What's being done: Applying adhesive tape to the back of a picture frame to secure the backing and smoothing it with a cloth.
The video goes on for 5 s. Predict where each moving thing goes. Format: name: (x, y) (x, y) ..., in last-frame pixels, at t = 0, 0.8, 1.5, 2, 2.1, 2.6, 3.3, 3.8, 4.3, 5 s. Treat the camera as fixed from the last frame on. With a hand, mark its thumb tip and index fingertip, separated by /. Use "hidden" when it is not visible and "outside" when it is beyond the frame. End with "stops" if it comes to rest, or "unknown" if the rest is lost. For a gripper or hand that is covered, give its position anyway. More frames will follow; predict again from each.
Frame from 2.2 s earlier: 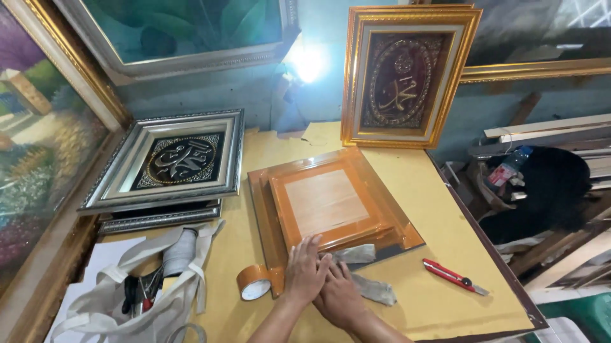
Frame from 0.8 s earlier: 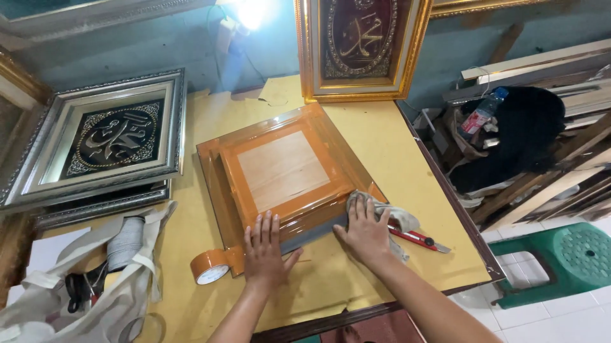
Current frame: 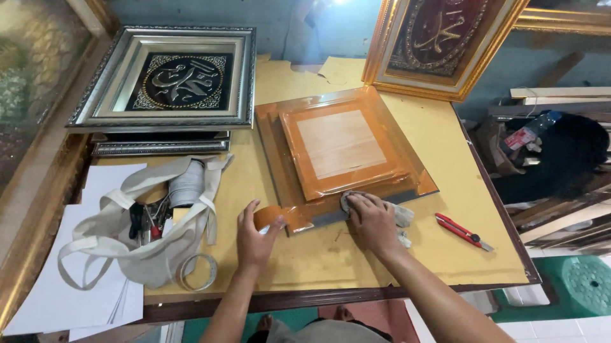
grey cloth rag: (393, 217) (357, 224) (349, 225) (341, 225) (339, 225) (357, 236) (362, 245) stops
red utility knife: (462, 232) (462, 232) (462, 232) (462, 232) (462, 232) (462, 232) (453, 227) (461, 242) (388, 222) (293, 229)
left hand: (283, 217)/(259, 200) (278, 217)/(270, 208) (278, 219)/(268, 209) (276, 219)/(268, 207) (277, 218)/(267, 207) (280, 221)/(265, 204) (380, 252)/(375, 234) (398, 246)/(393, 226) (346, 233)/(343, 211) (259, 225)/(258, 206)
right hand: (352, 211)/(348, 197) (307, 224)/(294, 211) (302, 217)/(291, 205) (291, 221)/(282, 209) (288, 219)/(278, 205) (327, 258)/(315, 242) (474, 221)/(467, 222) (480, 237)/(487, 238) (398, 229)/(394, 223) (284, 224)/(295, 234)

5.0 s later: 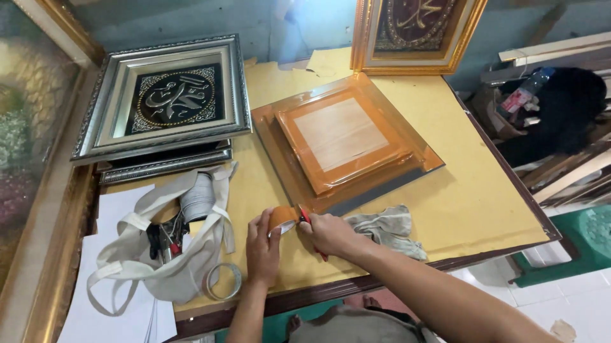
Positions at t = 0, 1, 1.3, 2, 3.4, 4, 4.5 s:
roll of brown adhesive tape: (282, 220) (280, 220) (268, 227) (332, 217) (297, 221) (306, 210) (306, 209)
red utility knife: (309, 227) (313, 239) (373, 216) (431, 209) (445, 216) stops
left hand: (276, 227)/(272, 209) (279, 227)/(271, 208) (270, 239)/(258, 225) (334, 236)/(328, 214) (318, 228)/(298, 210) (327, 211)/(313, 202) (326, 210)/(312, 203)
right hand: (301, 223)/(312, 230) (307, 246)/(322, 260) (364, 203)/(355, 213) (430, 215)/(427, 201) (434, 152)/(431, 153) (438, 152)/(438, 157) (436, 155)/(439, 163)

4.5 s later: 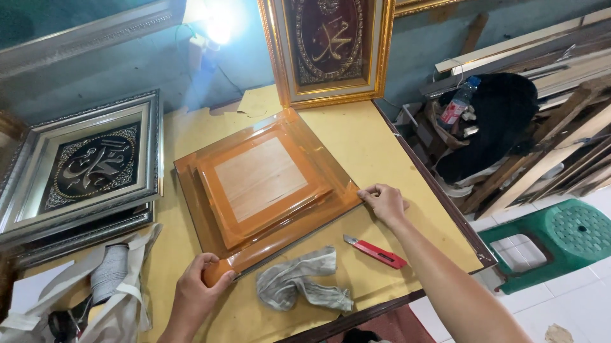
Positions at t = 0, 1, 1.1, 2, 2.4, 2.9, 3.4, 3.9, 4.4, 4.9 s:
roll of brown adhesive tape: (217, 272) (216, 274) (215, 274) (190, 292) (180, 297) (191, 294) (200, 289) (213, 274) stops
grey cloth rag: (299, 280) (299, 280) (299, 280) (299, 280) (299, 280) (299, 280) (299, 280) (288, 287) (325, 217) (269, 249)
left hand: (232, 274)/(218, 267) (232, 275)/(219, 268) (231, 276)/(219, 268) (202, 304)/(183, 278) (189, 307)/(172, 286) (199, 304)/(190, 290) (205, 300)/(193, 294) (217, 287)/(209, 276) stops
right hand: (357, 191)/(363, 197) (358, 185)/(361, 200) (359, 187)/(359, 198) (359, 191)/(361, 195) (358, 194)/(363, 198) (355, 194)/(361, 199) (355, 193)/(360, 198) (276, 279)/(273, 263) (322, 235)/(322, 215) (270, 277)/(260, 250)

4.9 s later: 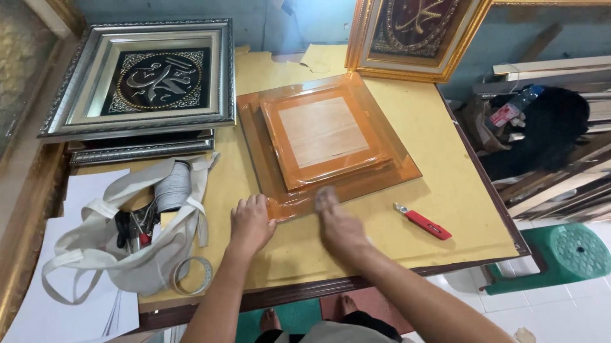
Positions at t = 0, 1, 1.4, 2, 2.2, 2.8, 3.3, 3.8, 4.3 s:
roll of brown adhesive tape: (266, 207) (264, 211) (268, 210) (256, 218) stops
grey cloth rag: (326, 198) (369, 189) (313, 217) (385, 178) (361, 194) (401, 184) (396, 181) (380, 182) (400, 175)
left hand: (274, 223)/(264, 209) (273, 224)/(265, 205) (276, 223)/(268, 203) (314, 218)/(307, 184) (357, 206)/(358, 177) (360, 214)/(355, 184) (361, 214)/(357, 185) (360, 217)/(357, 185) (267, 200)/(245, 172)
right hand: (329, 221)/(319, 197) (376, 199)/(372, 183) (311, 227)/(304, 207) (391, 191)/(382, 171) (348, 203)/(347, 188) (403, 202)/(404, 179) (396, 203)/(396, 175) (378, 199)/(377, 174) (400, 199)/(399, 170)

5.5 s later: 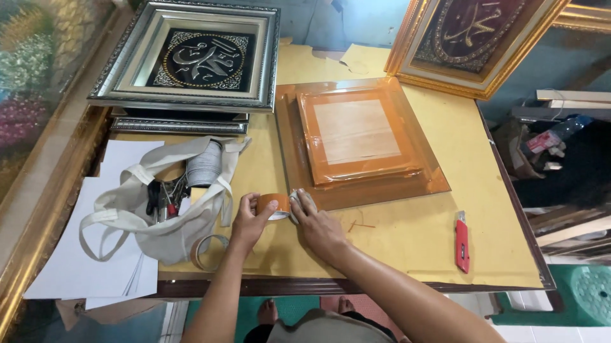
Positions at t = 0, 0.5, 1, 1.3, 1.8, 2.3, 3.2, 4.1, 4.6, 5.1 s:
roll of brown adhesive tape: (273, 207) (273, 206) (274, 206) (275, 206) (271, 205) (271, 206) (271, 205) (272, 216) (237, 222) (231, 222)
grey cloth rag: (299, 205) (389, 202) (431, 240) stops
red utility knife: (462, 243) (462, 243) (462, 243) (469, 236) (378, 218) (297, 224) (295, 222) (313, 243) (323, 233) (323, 235)
left hand: (278, 203)/(259, 196) (276, 202)/(259, 197) (277, 204)/(265, 201) (277, 204)/(265, 201) (270, 201)/(252, 191) (271, 202)/(261, 196) (270, 202)/(261, 196) (279, 225)/(259, 214) (254, 240)/(245, 227) (286, 222)/(270, 189)
right hand: (306, 225)/(291, 201) (396, 222)/(387, 188) (425, 222)/(434, 209) (457, 242)/(472, 236) (370, 209)/(368, 215) (289, 221)/(298, 225) (290, 221)/(300, 227) (315, 254)/(320, 251) (335, 234)/(329, 223) (331, 213)/(327, 207)

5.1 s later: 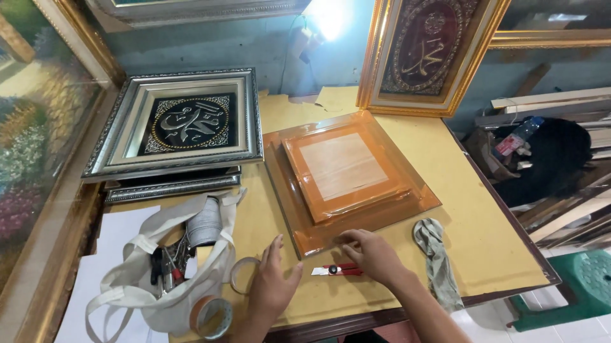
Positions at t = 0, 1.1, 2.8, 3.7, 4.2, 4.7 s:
picture frame with brown-taped wooden backing: (347, 176) (356, 170) (450, 40) (447, 52) stops
left hand: (301, 264)/(279, 235) (295, 185)/(287, 199) (382, 30)/(369, 40) unknown
right hand: (342, 248)/(337, 242) (399, 151)/(404, 166) (519, 33)/(501, 41) unknown

